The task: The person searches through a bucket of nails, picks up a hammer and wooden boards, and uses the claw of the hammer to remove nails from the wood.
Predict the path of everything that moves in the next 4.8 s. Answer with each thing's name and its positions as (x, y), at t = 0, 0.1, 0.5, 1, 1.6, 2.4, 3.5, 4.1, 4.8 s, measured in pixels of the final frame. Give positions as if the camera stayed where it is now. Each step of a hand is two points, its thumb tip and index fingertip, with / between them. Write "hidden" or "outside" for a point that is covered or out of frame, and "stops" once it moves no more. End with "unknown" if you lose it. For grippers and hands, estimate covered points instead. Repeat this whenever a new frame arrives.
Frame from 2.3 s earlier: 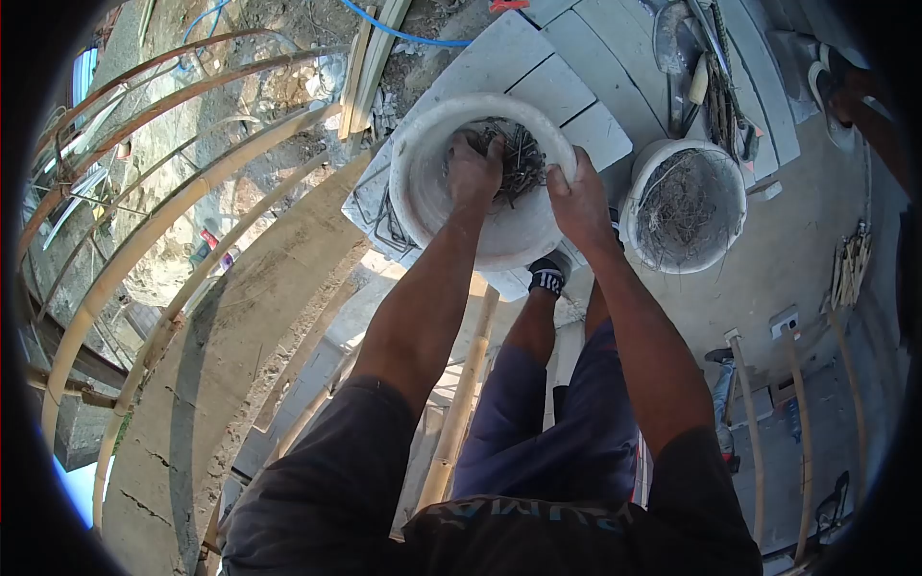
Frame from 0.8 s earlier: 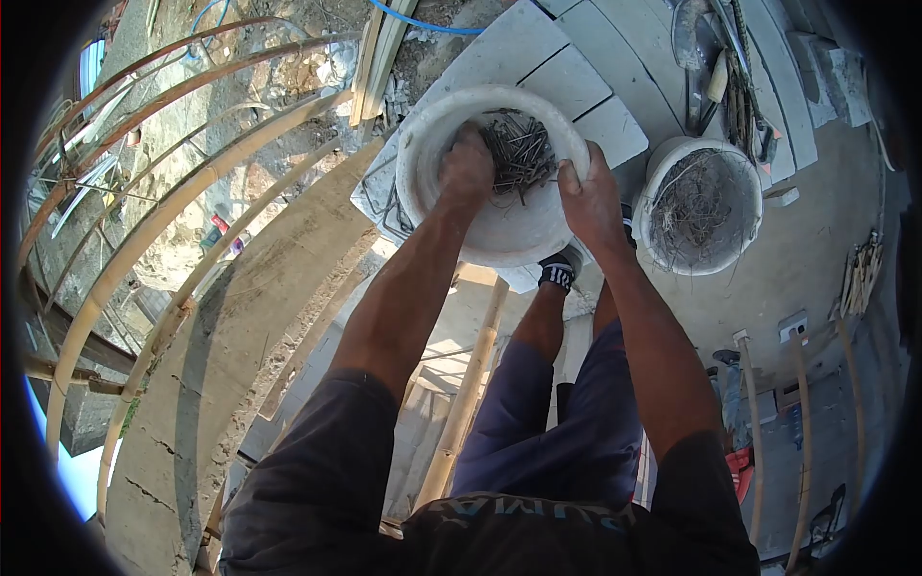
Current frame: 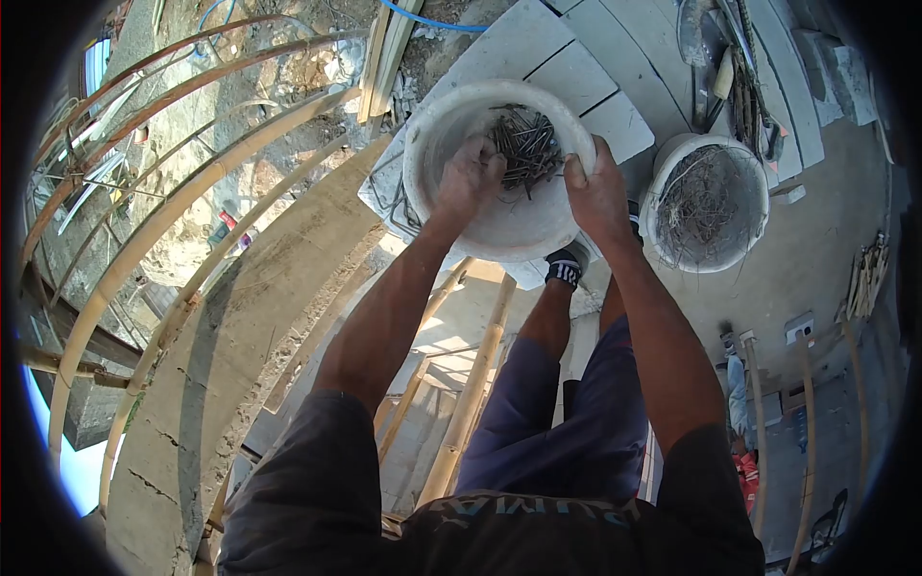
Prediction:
left hand: (497, 161)/(495, 150) (488, 172)/(488, 164) (492, 164)/(484, 153) (490, 154)/(480, 150) (492, 153)/(474, 137) (487, 165)/(481, 165) (513, 184)/(501, 162) (508, 157)/(499, 132) (504, 141)/(496, 133)

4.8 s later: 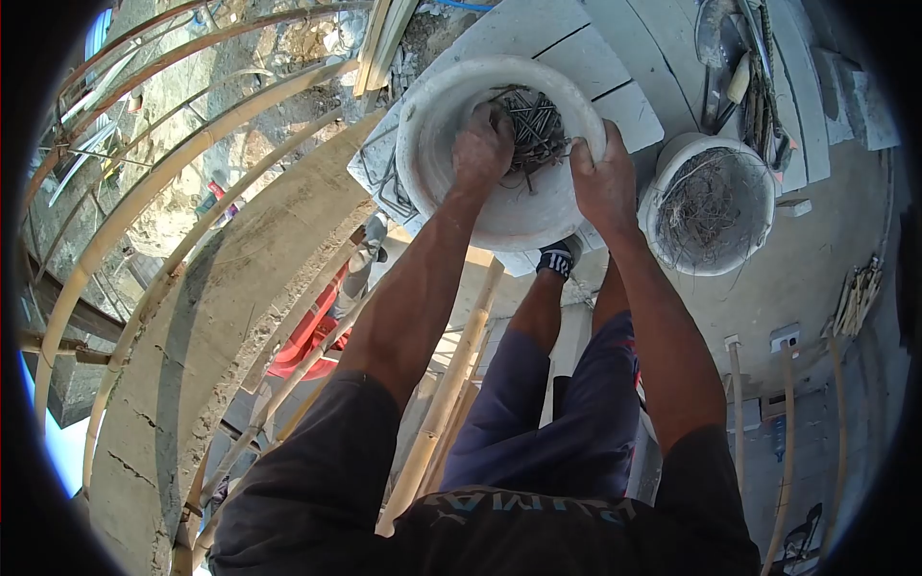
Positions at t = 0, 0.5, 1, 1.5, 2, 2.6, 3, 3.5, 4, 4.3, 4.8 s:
left hand: (506, 120)/(498, 112) (522, 156)/(525, 141) (520, 166)/(514, 132) (538, 189)/(542, 175) (517, 156)/(506, 131) (499, 189)/(492, 174) (510, 168)/(480, 170) (515, 126)/(503, 116) (521, 111)/(512, 104) (475, 145)/(479, 156) (480, 196)/(490, 189)

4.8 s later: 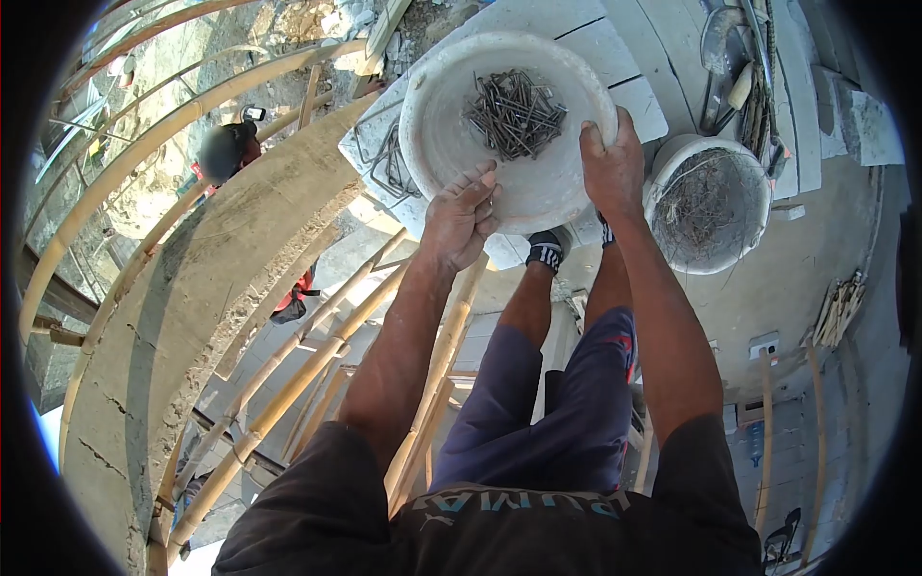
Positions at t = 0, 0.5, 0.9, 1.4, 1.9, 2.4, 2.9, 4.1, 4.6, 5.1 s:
left hand: (486, 173)/(495, 167) (487, 153)/(499, 155) (534, 151)/(515, 129) (522, 173)/(510, 148) (543, 161)/(527, 129) (498, 109)/(488, 107) (472, 126)/(486, 132) (502, 119)/(490, 126) (482, 128)/(481, 133) (424, 233)/(424, 243)

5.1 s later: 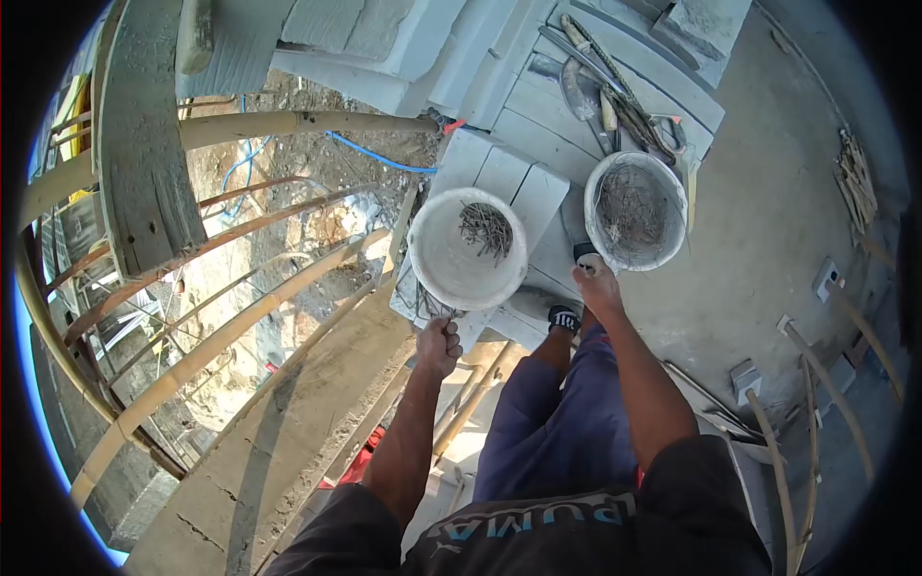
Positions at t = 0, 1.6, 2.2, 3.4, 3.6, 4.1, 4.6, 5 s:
claw hammer with wooden handle: (194, 35) outside (579, 155) hidden hidden hidden hidden hidden
nailed wooden board assembly: (148, 151) (148, 151) (174, 13) hidden hidden hidden hidden hidden
left hand: (446, 318)/(446, 322) (401, 405)/(408, 402) (81, 134)/(100, 174) outside outside unknown
right hand: (576, 270)/(585, 262) (147, 36)/(186, 24) (460, 359)/(511, 340) unknown

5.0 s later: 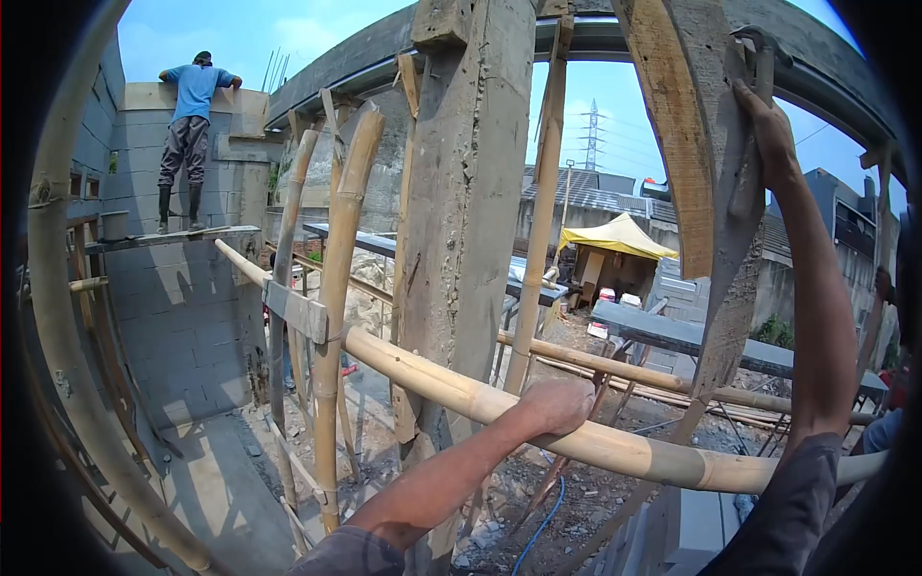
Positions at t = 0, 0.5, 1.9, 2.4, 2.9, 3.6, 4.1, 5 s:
claw hammer with wooden handle: (755, 127) (634, 186) (560, 143) (552, 130) (553, 137) (555, 135) (564, 142) (625, 260)
nailed wooden board assembly: (709, 180) (599, 201) (534, 161) (526, 159) (527, 166) (532, 156) (542, 166) (620, 232)
left hand: (587, 399)/(578, 399) (584, 395)/(571, 397) (566, 404)/(556, 405) (565, 392)/(556, 394) (558, 379)/(550, 381) (387, 220)/(395, 228) (383, 271)/(390, 281) (504, 239)/(511, 245)
right hand: (737, 85)/(731, 100) (622, 168)/(621, 177) (554, 126)/(547, 132) (552, 107)/(543, 122) (551, 117)/(541, 124) (551, 113)/(542, 120) (562, 120)/(550, 125) (636, 233)/(626, 242)

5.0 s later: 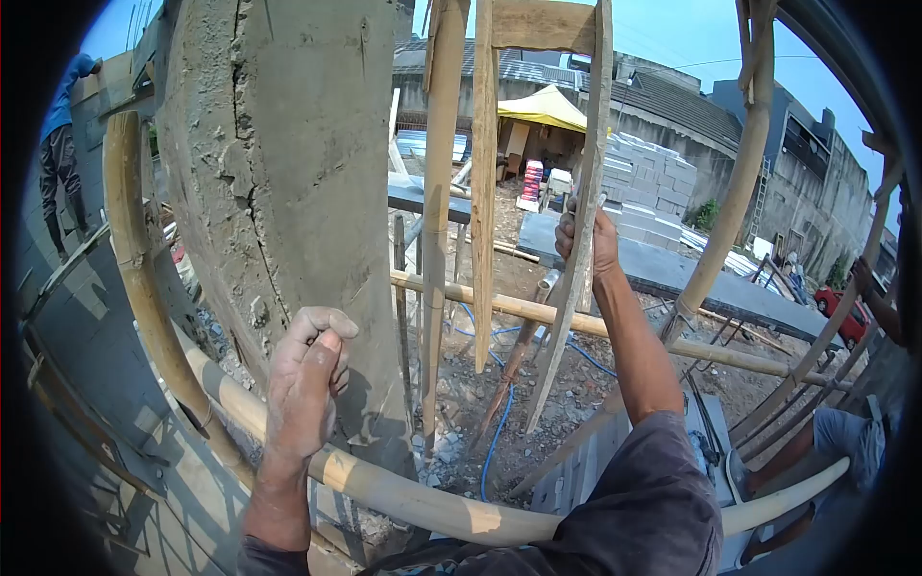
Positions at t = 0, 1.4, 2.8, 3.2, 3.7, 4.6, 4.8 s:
claw hammer with wooden handle: (568, 238) (593, 321) (569, 357) (543, 380) (557, 420) stops
nailed wooden board assembly: (562, 187) (500, 370) (536, 426) (523, 451) (510, 452) (508, 462) (500, 462)
left hand: (327, 332)/(347, 327) (474, 289)/(479, 295) (508, 352)/(498, 393) (524, 440)/(498, 447) (514, 443)/(488, 446) (502, 458)/(488, 456) (490, 459)/(486, 452)
right hand: (589, 195)/(571, 208) (587, 337)/(594, 322) (548, 367)/(549, 364) (536, 396)/(540, 386) (564, 426)/(570, 417) (565, 435)/(570, 426) (568, 437)/(574, 425)

